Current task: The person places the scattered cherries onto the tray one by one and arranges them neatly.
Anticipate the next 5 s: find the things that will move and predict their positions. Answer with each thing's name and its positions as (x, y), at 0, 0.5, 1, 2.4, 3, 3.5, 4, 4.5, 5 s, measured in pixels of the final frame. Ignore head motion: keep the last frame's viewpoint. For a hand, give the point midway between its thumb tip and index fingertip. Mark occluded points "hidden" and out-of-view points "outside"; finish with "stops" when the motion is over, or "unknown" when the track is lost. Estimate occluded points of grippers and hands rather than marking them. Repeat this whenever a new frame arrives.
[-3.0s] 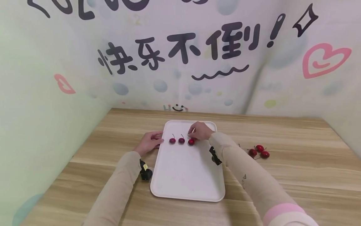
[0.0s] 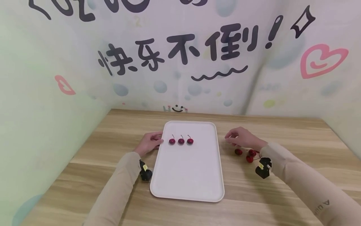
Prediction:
red cherry with stem: (239, 151) (239, 151) (239, 151) (234, 152) (234, 153) (233, 154) (234, 154) (232, 152) (229, 149)
right hand: (225, 140) (237, 143) (237, 146) (231, 146) (229, 147) (225, 147) (226, 148) (226, 145) (225, 140)

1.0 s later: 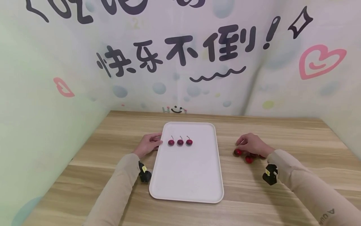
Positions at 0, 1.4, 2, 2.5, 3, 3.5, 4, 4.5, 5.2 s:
red cherry with stem: (238, 152) (233, 153) (233, 153) (232, 154) (233, 155) (231, 153) (227, 150) (216, 143) (202, 143)
right hand: (236, 147) (230, 147) (228, 148) (224, 148) (225, 149) (225, 146) (224, 141) (212, 134) (199, 136)

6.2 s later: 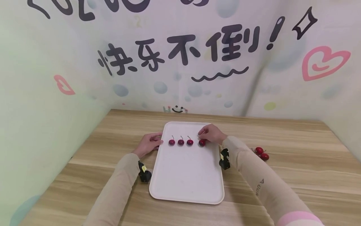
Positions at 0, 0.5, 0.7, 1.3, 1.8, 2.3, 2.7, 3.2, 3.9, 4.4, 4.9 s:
right hand: (199, 137) (199, 136) (199, 137) (198, 137) (198, 137) (203, 135) (216, 135) (234, 140) (250, 141) (248, 147) (246, 150)

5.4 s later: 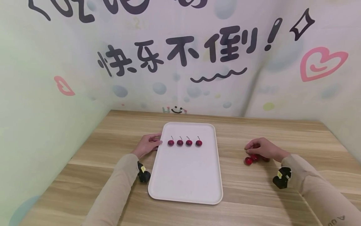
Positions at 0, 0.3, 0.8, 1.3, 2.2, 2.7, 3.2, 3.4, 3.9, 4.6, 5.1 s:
red cherry with stem: hidden hidden (254, 150) (259, 151) (259, 151) (259, 151) (259, 151) (259, 151) (256, 150) (258, 153) (242, 146)
right hand: (245, 150) (246, 148) (246, 144) (249, 143) (260, 148) (268, 155) (267, 155) (267, 154) (263, 149) (257, 144) (246, 140)

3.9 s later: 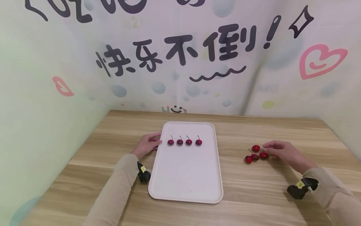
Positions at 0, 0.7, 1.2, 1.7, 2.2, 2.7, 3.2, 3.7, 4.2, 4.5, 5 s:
red cherry with stem: (256, 148) (257, 151) (242, 144) (227, 148) (205, 152) (185, 156) (170, 159) (167, 161) stops
right hand: (263, 148) (257, 142) (246, 139) (227, 140) (203, 144) (182, 148) (169, 151) (168, 154) stops

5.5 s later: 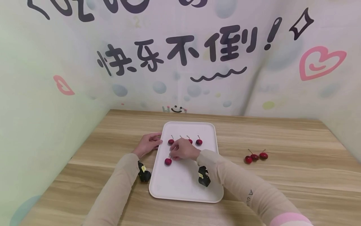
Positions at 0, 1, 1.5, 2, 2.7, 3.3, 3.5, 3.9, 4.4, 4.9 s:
right hand: (169, 153) (169, 153) (170, 153) (189, 151) (227, 142) (257, 141) (262, 144) (264, 148) (263, 150) (260, 151)

